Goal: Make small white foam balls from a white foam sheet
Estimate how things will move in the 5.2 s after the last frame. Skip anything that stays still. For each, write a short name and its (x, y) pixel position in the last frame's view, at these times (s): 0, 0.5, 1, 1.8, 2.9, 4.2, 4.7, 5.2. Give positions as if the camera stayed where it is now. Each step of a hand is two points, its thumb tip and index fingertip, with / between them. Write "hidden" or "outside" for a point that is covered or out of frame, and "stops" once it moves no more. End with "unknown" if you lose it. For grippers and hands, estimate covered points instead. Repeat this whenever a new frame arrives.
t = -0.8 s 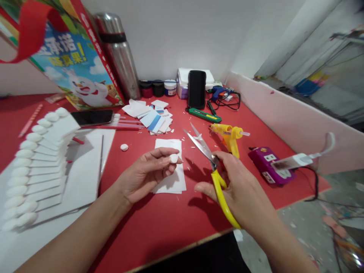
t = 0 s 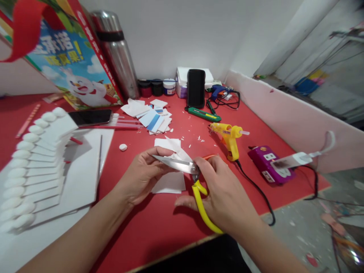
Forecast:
scissors with yellow and red handles: (195, 171) (193, 170) (211, 162) (194, 172) (195, 163) stops
small white foam ball: (174, 157) (172, 153) (175, 156) (173, 155) (165, 148) (162, 144) stops
left hand: (176, 164)/(170, 156) (176, 160)/(172, 156) (174, 160)/(173, 153) (174, 160)/(172, 155) (166, 150)/(164, 140) (162, 148)/(159, 142) (163, 147)/(160, 140) (164, 148)/(165, 143)
right hand: (176, 201)/(194, 164) (177, 189)/(194, 166) (192, 184)/(208, 159) (176, 196)/(193, 167) (185, 136)/(189, 144) (161, 145)/(165, 145) stops

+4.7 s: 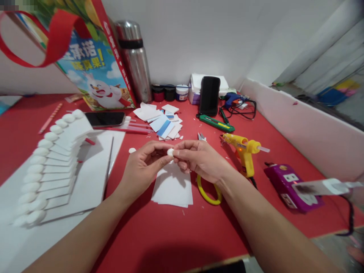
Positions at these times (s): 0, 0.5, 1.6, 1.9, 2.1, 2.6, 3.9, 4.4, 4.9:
scissors with yellow and red handles: (207, 182) (207, 182) (207, 182) (207, 182) (207, 182) (207, 182) (207, 182) (207, 182) (211, 167)
small white foam ball: (171, 152) (172, 154) (170, 151) (166, 148) (133, 133) (137, 146) hidden hidden hidden
small white foam ball: (132, 150) (132, 150) (132, 150) (132, 150) (132, 150) hidden (134, 148) (164, 144) (166, 144)
left hand: (173, 157)/(170, 149) (173, 158)/(174, 153) (168, 152)/(171, 147) (161, 147)/(162, 143) (137, 135)/(134, 131) (137, 146)/(136, 148) (136, 148)/(138, 147) (162, 146)/(160, 140) (169, 148)/(165, 140)
right hand: (173, 153)/(175, 154) (173, 155)/(177, 155) (173, 151)/(177, 151) (175, 147)/(179, 150) (177, 143)/(182, 149) (177, 145)/(180, 150) (178, 143)/(178, 154) unknown

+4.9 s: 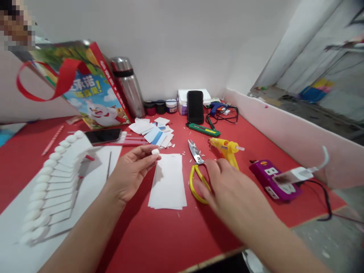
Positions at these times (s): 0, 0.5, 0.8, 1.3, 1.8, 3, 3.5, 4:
scissors with yellow and red handles: (198, 169) (201, 162) (212, 172) (191, 184) (192, 185) (189, 188) (214, 178) (205, 181)
small white foam ball: (155, 152) (163, 162) (168, 166) (174, 169) stops
left hand: (158, 156)/(155, 150) (164, 167)/(163, 160) (168, 171)/(169, 161) (173, 172)/(172, 165) (175, 175)/(169, 168) (173, 174)/(167, 170) (176, 173)/(174, 167) (175, 173)/(175, 169)

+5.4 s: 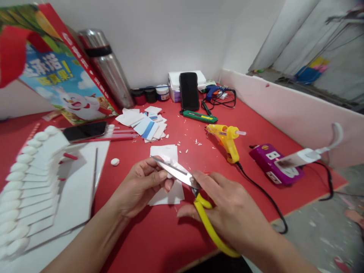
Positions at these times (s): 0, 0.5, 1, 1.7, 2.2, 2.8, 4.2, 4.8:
scissors with yellow and red handles: (195, 187) (206, 173) (193, 176) (187, 177) (188, 180) (201, 178) (193, 183) (196, 187)
small white foam ball: (167, 160) (170, 168) (170, 163) (165, 162) (167, 163) (170, 169) (169, 165) (169, 162)
left hand: (169, 174)/(167, 173) (168, 171)/(170, 165) (169, 171)/(166, 163) (169, 170)/(167, 164) (168, 173)/(164, 167) (168, 172)/(167, 164) (168, 172)/(167, 172) (168, 171)/(168, 174)
right hand: (179, 213)/(191, 179) (187, 203)/(200, 164) (173, 206)/(190, 169) (164, 213)/(184, 169) (168, 205)/(187, 174) (183, 194)/(197, 174) (173, 209)/(193, 178) (175, 217)/(194, 181)

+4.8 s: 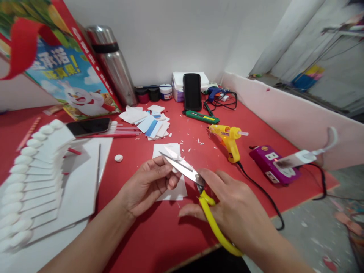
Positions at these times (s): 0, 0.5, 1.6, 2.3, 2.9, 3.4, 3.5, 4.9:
scissors with yellow and red handles: (200, 184) (221, 170) (202, 177) (196, 179) (198, 184) (213, 170) (213, 170) (216, 173)
left hand: (175, 167)/(174, 170) (174, 164)/(175, 167) (172, 166)/(171, 161) (172, 172)/(171, 164) (175, 171)/(173, 169) (172, 168)/(173, 159) (172, 167)/(173, 160) (170, 167)/(170, 157)
right hand: (181, 212)/(198, 178) (204, 180)/(218, 171) (185, 211)/(200, 165) (178, 209)/(192, 170) (181, 205)/(195, 175) (194, 191)/(209, 165) (194, 191)/(209, 165) (198, 188)/(212, 168)

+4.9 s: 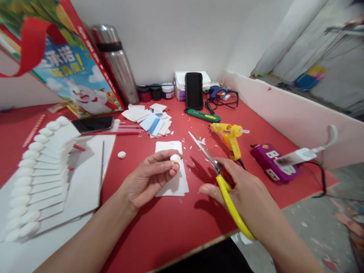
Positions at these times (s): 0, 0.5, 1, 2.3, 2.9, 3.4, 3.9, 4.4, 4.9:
scissors with yellow and red handles: (218, 169) (201, 175) (198, 176) (199, 183) (211, 162) (196, 156) (194, 170) stops
small white foam ball: (175, 159) (178, 159) (177, 161) (175, 165) (178, 164) (168, 151) (165, 147) (164, 146) (163, 144)
left hand: (173, 163)/(173, 154) (176, 165)/(177, 163) (176, 166)/(172, 166) (176, 167)/(174, 167) (177, 167)/(182, 162) (169, 155)/(169, 149) (165, 150)/(163, 144) (168, 151)/(164, 142) (162, 146)/(159, 143)
right hand: (200, 184)/(213, 165) (181, 212)/(199, 163) (179, 212)/(195, 164) (179, 212)/(198, 172) (211, 169)/(218, 164) (202, 162)/(205, 164) (162, 140)/(172, 151) (162, 146)/(167, 147) (164, 142)/(167, 146)

